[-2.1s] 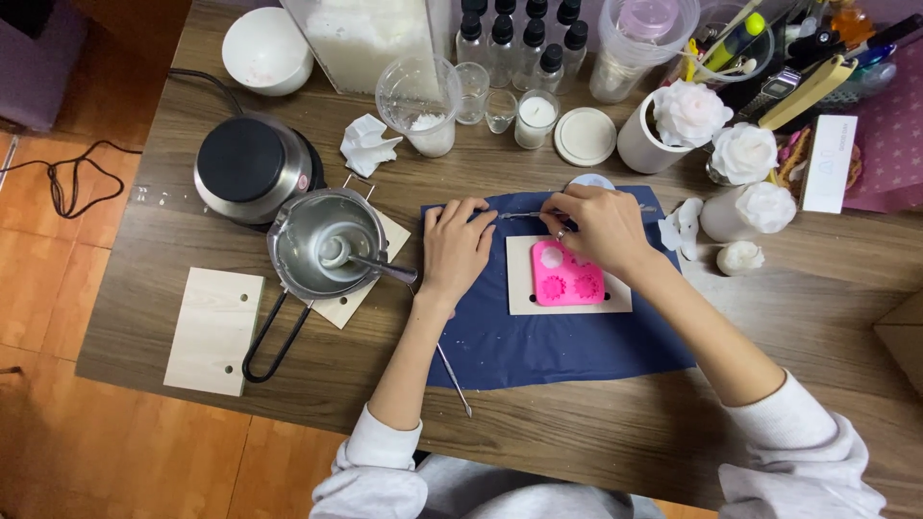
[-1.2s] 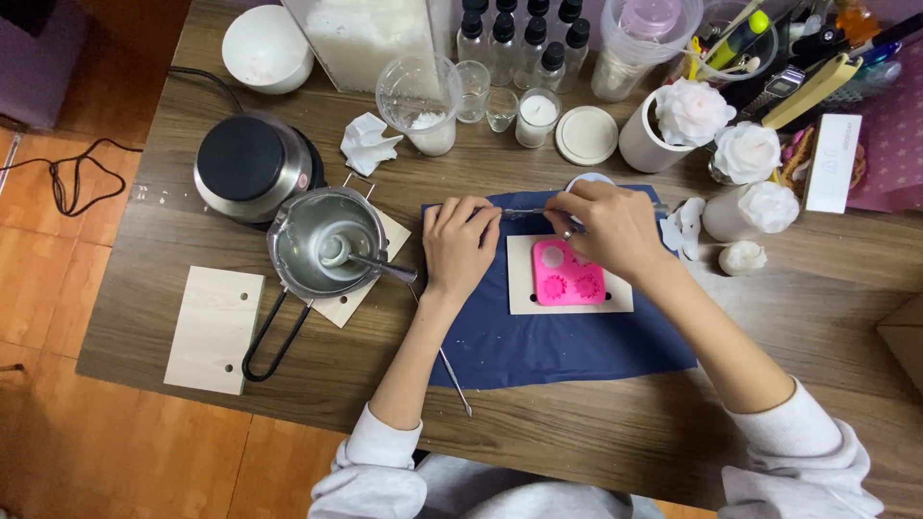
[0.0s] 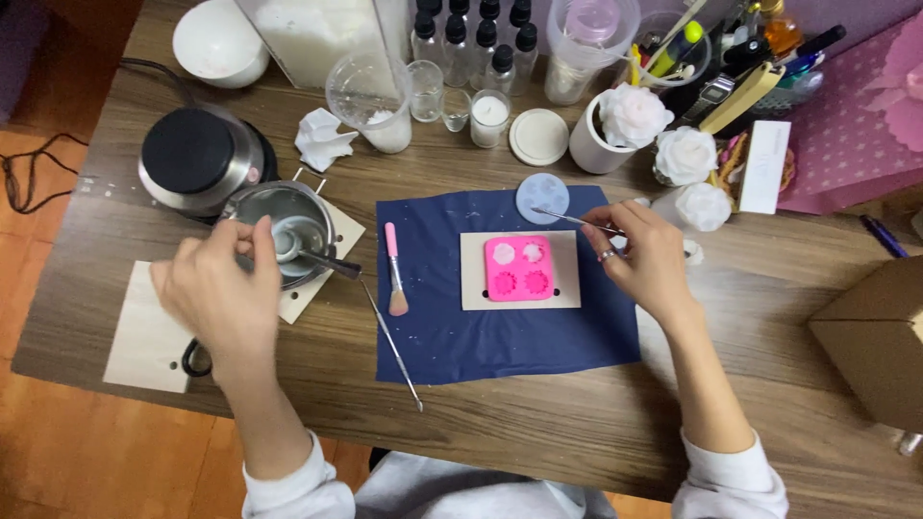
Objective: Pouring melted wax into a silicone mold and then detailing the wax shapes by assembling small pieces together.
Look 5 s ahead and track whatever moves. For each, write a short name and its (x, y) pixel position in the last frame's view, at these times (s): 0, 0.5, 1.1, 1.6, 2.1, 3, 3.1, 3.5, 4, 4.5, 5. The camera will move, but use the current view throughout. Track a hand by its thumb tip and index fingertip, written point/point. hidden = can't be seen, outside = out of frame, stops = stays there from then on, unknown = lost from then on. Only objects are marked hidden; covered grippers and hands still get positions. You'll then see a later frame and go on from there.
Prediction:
metal sculpting tool: (609, 231) (587, 237) (579, 237) (584, 237) (582, 241) (581, 242) (582, 242) (581, 239) stops
left hand: (262, 222)/(254, 251) (515, 284)/(508, 238) (516, 321)/(510, 244) (514, 318)/(514, 247) stops
right hand: (588, 228)/(587, 222) (550, 250)/(552, 214) (568, 236)/(560, 220) (569, 233)/(563, 221) (541, 232)/(552, 224) (541, 233)/(554, 226) (541, 232)/(554, 225) (539, 246)/(556, 227) (537, 252)/(549, 228) stops

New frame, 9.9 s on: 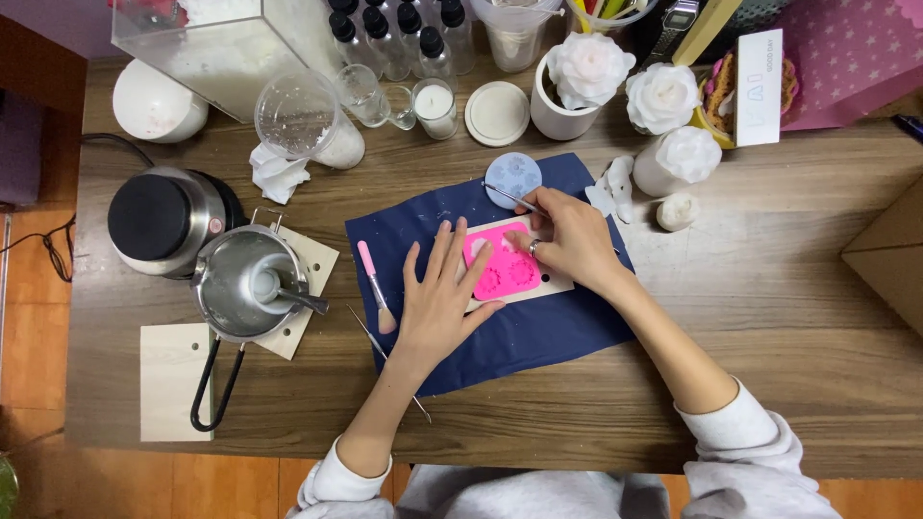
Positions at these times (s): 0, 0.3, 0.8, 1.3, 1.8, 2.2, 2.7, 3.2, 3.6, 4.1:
metal sculpting tool: (549, 218) (551, 218) (549, 217) (551, 219) (551, 219) (551, 219) (552, 219) (566, 225) (563, 249) (560, 255)
left hand: (506, 303)/(493, 244) (500, 302)/(479, 241) (500, 301)/(490, 248) (500, 300)/(489, 245) (514, 320)/(494, 245) (514, 321)/(494, 247) (522, 327)/(501, 248) (521, 328)/(494, 245) (515, 321)/(487, 241) unknown
right hand: (516, 237)/(520, 214) (516, 237)/(520, 215) (516, 239)/(521, 215) (515, 239)/(520, 215) (516, 238)/(520, 215) (515, 239)/(520, 215) (513, 236)/(523, 218) (553, 227)/(552, 211) (549, 246)/(554, 231) (541, 251)/(548, 235)

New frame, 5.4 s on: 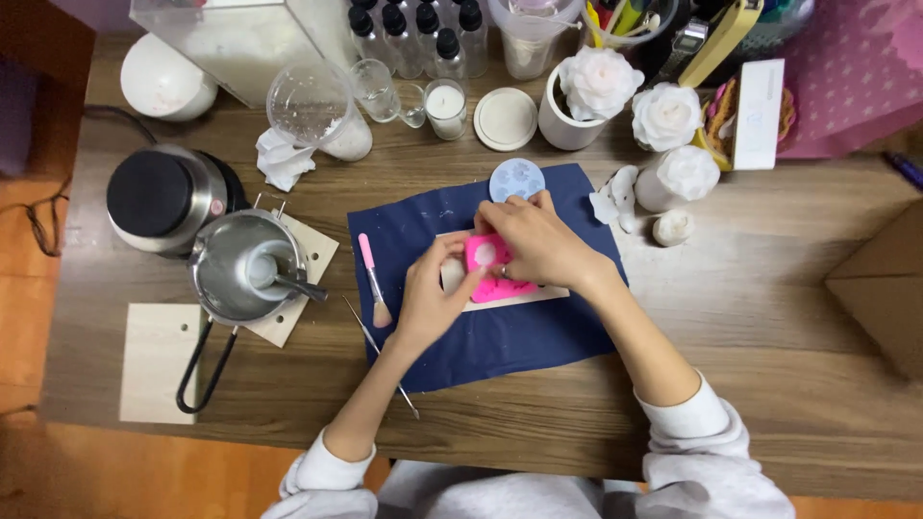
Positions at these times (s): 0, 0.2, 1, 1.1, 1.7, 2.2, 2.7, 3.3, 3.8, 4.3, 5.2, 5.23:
pink silicone mold: (500, 268) (501, 267) (485, 257) (485, 257) (477, 258) (473, 263) (470, 262) (471, 264) (473, 266) (466, 263) (447, 241) (446, 242)
small white wax flower: (485, 255) (486, 253) (468, 251) (465, 248) (463, 245) (463, 252) (459, 250) (461, 253) (463, 255) (456, 246) (444, 229) (445, 229)
left hand: (486, 271)/(471, 233) (493, 258)/(469, 210) (476, 247)/(474, 229) (477, 249)/(475, 231) (471, 245)/(470, 240) (470, 245)/(469, 243) (456, 234)/(467, 240) (453, 233)/(469, 241) (451, 228)/(466, 239) (442, 226)/(458, 232) (427, 229)/(417, 205) (428, 230)/(417, 204)
right hand: (497, 276)/(488, 234) (488, 268)/(478, 228) (479, 239)/(480, 239) (472, 252)/(476, 244) (471, 250)/(470, 242) (468, 247)/(468, 246) (469, 245)/(472, 246) (464, 247)/(470, 256) (470, 239)/(475, 253) (466, 232)/(465, 240) (451, 233)/(437, 213) (448, 240)/(437, 214)

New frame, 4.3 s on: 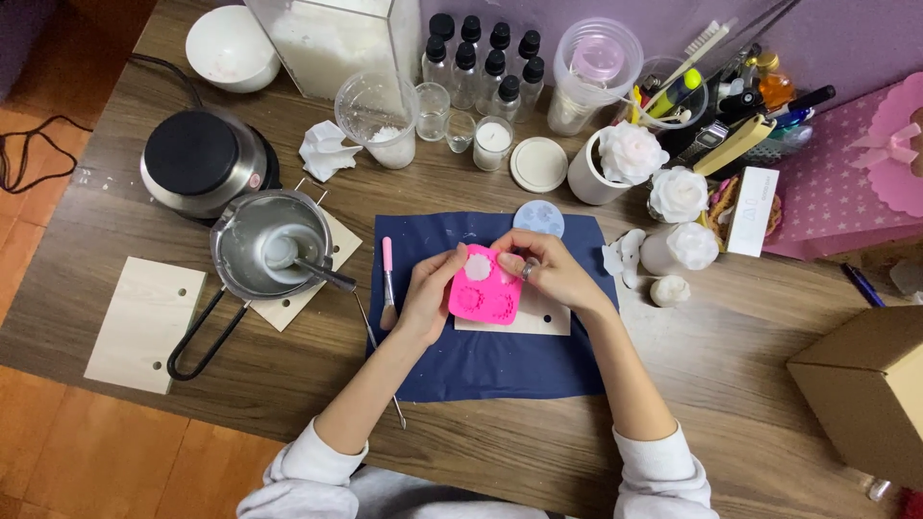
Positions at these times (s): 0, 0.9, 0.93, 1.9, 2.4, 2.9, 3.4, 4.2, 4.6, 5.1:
pink silicone mold: (486, 284) (476, 260) (476, 260) (464, 242) (464, 237) (465, 238) (457, 235) (501, 287) stops
small white wax flower: (477, 267) (472, 248) (473, 248) (479, 252) (481, 251) (485, 251) (496, 251) (485, 254) (491, 253) (484, 266)
left hand: (467, 246)/(478, 255) (452, 246)/(445, 222) (454, 246)/(445, 221) (461, 261)/(449, 233) (466, 263)/(456, 238) (464, 262)/(455, 239) (431, 246)/(424, 225) (481, 271)/(485, 262) (462, 270)/(467, 243) (482, 274)/(484, 253)
right hand: (494, 255)/(490, 263) (485, 253)/(477, 232) (481, 258)/(477, 233) (461, 272)/(481, 233) (463, 270)/(481, 234) (467, 266)/(482, 237) (490, 255)/(497, 230) (493, 259)/(468, 232) (501, 258)/(477, 225) (516, 240)/(476, 228)

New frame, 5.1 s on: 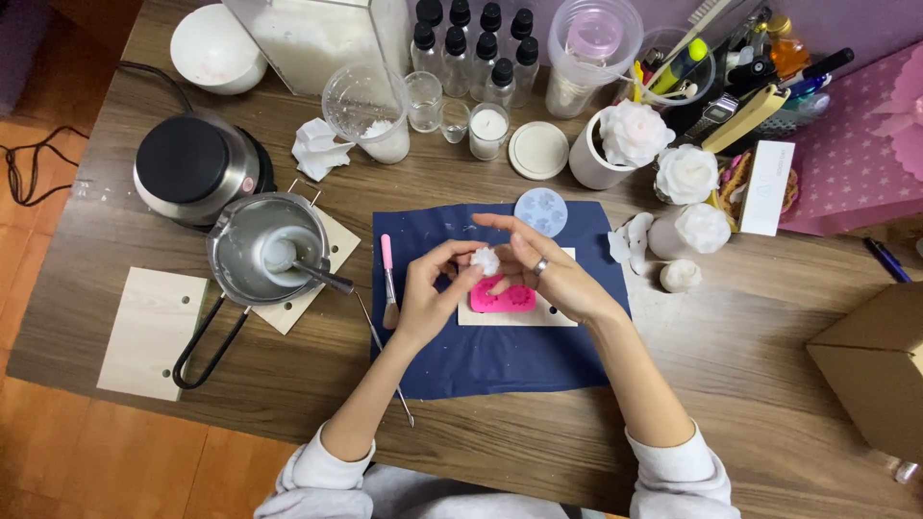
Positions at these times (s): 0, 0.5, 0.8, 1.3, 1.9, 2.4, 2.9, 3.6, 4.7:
small white wax flower: (485, 261) (463, 250) (449, 235) (463, 240) (477, 253) (468, 240) (470, 244) (478, 245) (485, 251)
left hand: (483, 269)/(485, 247) (466, 252)/(468, 240) (444, 242)/(442, 218) (465, 251)/(454, 224) (481, 258)/(469, 229) (464, 250)/(452, 217) (471, 257)/(449, 215) (476, 263)/(451, 215) (482, 268)/(472, 234)
right hand: (515, 234)/(474, 222) (522, 229)/(470, 222) (497, 240)/(489, 218) (525, 221)/(520, 211) (526, 220)/(521, 212) (525, 219)/(521, 213) (507, 232)/(504, 226) (483, 263)/(487, 229) (486, 265)/(492, 235)

